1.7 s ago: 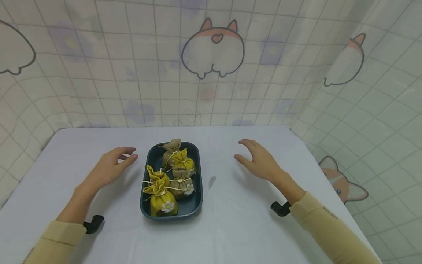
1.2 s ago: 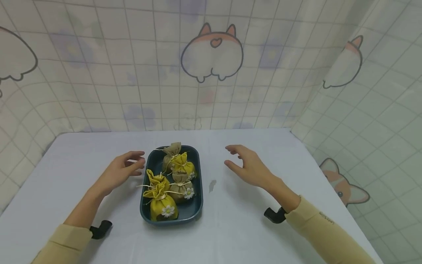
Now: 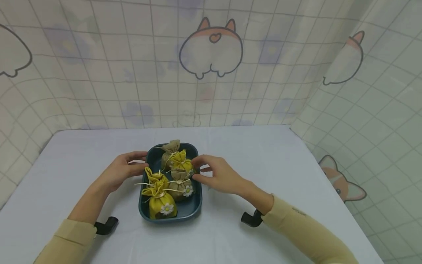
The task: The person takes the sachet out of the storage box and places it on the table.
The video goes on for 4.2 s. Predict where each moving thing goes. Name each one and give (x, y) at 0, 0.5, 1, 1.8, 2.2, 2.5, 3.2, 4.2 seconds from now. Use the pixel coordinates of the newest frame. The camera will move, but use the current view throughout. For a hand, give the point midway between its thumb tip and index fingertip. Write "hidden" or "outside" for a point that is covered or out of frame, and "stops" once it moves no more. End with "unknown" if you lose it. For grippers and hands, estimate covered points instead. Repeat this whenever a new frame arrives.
beige drawstring sachet with white flower: (181, 186) (181, 186) (179, 186) (180, 189) (179, 187) (180, 186) (192, 168) (226, 150)
right hand: (193, 169) (183, 173) (179, 179) (177, 182) (176, 181) (178, 178) (197, 159) (226, 142)

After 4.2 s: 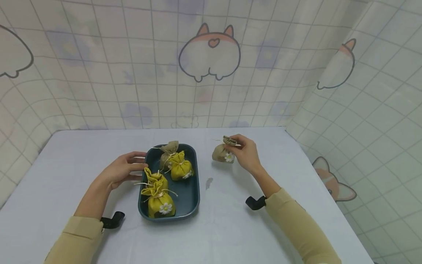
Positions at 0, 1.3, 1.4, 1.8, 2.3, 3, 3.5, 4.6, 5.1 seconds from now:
beige drawstring sachet with white flower: (224, 151) (235, 149) stops
right hand: (224, 143) (235, 141) (234, 141) (235, 140) (234, 137) (223, 136) (204, 144) (181, 156) (179, 163)

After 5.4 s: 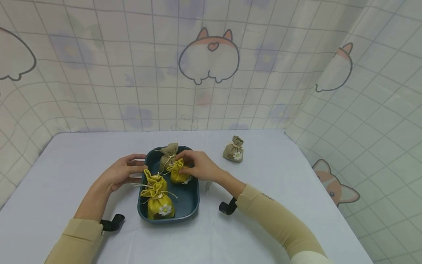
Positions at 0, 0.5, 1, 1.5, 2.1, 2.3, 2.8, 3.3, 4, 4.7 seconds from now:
yellow drawstring sachet with white flower: (179, 172) (179, 172) (178, 169) (183, 163) (200, 160) (210, 160) (223, 162) (230, 160) stops
right hand: (178, 165) (178, 164) (179, 159) (184, 153) (203, 149) (212, 150) (225, 152) (233, 150) (234, 152) (232, 149)

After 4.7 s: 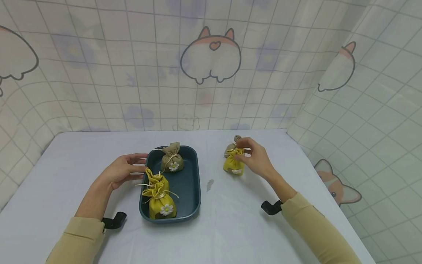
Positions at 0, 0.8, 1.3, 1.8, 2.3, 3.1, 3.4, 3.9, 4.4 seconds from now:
beige drawstring sachet with white flower: (172, 159) (172, 159) (172, 159) (172, 159) (172, 160) (171, 162) (173, 161) (176, 157) (181, 155)
right hand: (234, 149) (210, 145) (192, 148) (181, 150) (176, 150) (173, 154) (174, 152) (177, 148) (182, 144)

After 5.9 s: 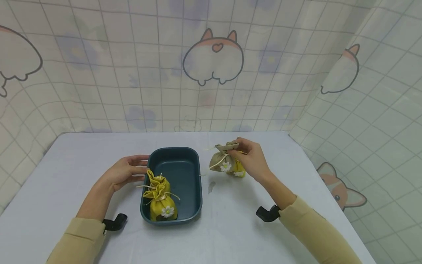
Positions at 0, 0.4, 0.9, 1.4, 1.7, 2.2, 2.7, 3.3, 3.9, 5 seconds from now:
beige drawstring sachet with white flower: (223, 160) (225, 164) (224, 168) (223, 173) stops
right hand: (227, 149) (229, 154) (228, 157) (229, 162) (230, 162) (232, 160) (232, 155) (215, 152) (180, 178) (159, 193)

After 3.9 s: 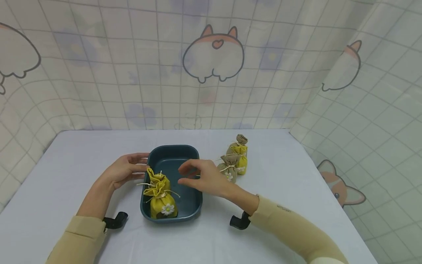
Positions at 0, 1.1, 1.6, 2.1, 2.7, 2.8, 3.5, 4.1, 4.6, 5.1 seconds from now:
yellow drawstring sachet with white flower: (163, 203) (163, 203) (160, 205) (162, 203) (174, 188) (178, 186) (202, 168) (215, 163) (214, 165) (213, 171)
right hand: (180, 176) (159, 192) (159, 195) (162, 191) (176, 175) (180, 172) (206, 157) (219, 152) (217, 155) (216, 160)

